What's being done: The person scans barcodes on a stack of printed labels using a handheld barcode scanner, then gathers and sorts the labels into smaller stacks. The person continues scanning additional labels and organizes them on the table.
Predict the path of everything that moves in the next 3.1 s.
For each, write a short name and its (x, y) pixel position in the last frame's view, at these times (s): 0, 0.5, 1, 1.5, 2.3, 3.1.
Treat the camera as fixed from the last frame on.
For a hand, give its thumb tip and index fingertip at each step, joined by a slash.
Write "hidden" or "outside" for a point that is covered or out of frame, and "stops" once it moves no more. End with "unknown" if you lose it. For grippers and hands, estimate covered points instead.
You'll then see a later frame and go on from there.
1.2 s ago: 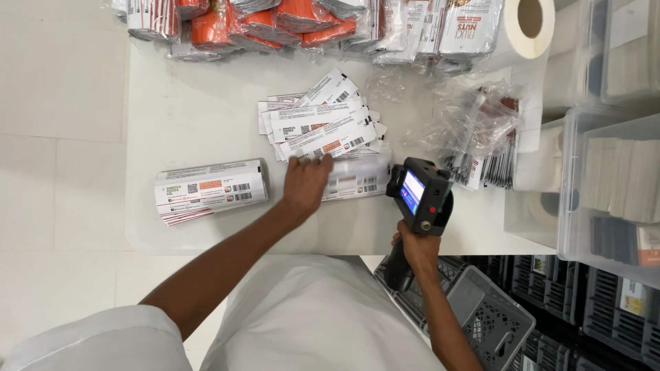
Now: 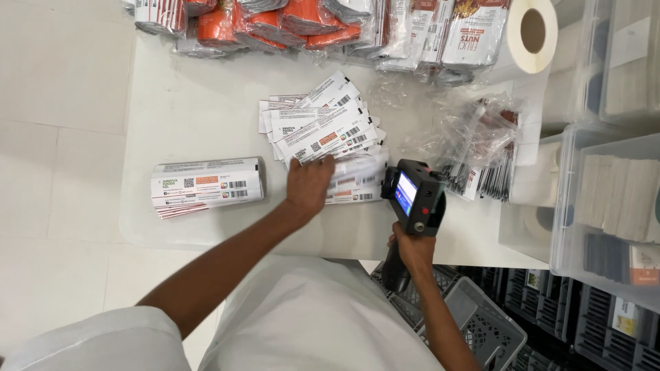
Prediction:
black handheld scanner with screen: (416, 200) (394, 200) (381, 195) (429, 202) (421, 198) (426, 208)
white printed label: (349, 169) (325, 133) (325, 133) (325, 133) hidden hidden
white printed label: hidden (341, 183) (341, 183) (349, 177) (320, 122) hidden
white printed label: hidden hidden hidden hidden (347, 169) (329, 115)
left hand: (325, 176)/(327, 171) (320, 187)/(325, 182) (320, 179)/(326, 175) (326, 176)/(329, 174) (321, 179)/(326, 176) (349, 204)/(358, 144)
right hand: (391, 228)/(389, 236) (378, 229)/(381, 239) (368, 225)/(370, 238) (403, 228)/(399, 236) (399, 229)/(395, 236) (402, 238)/(402, 233)

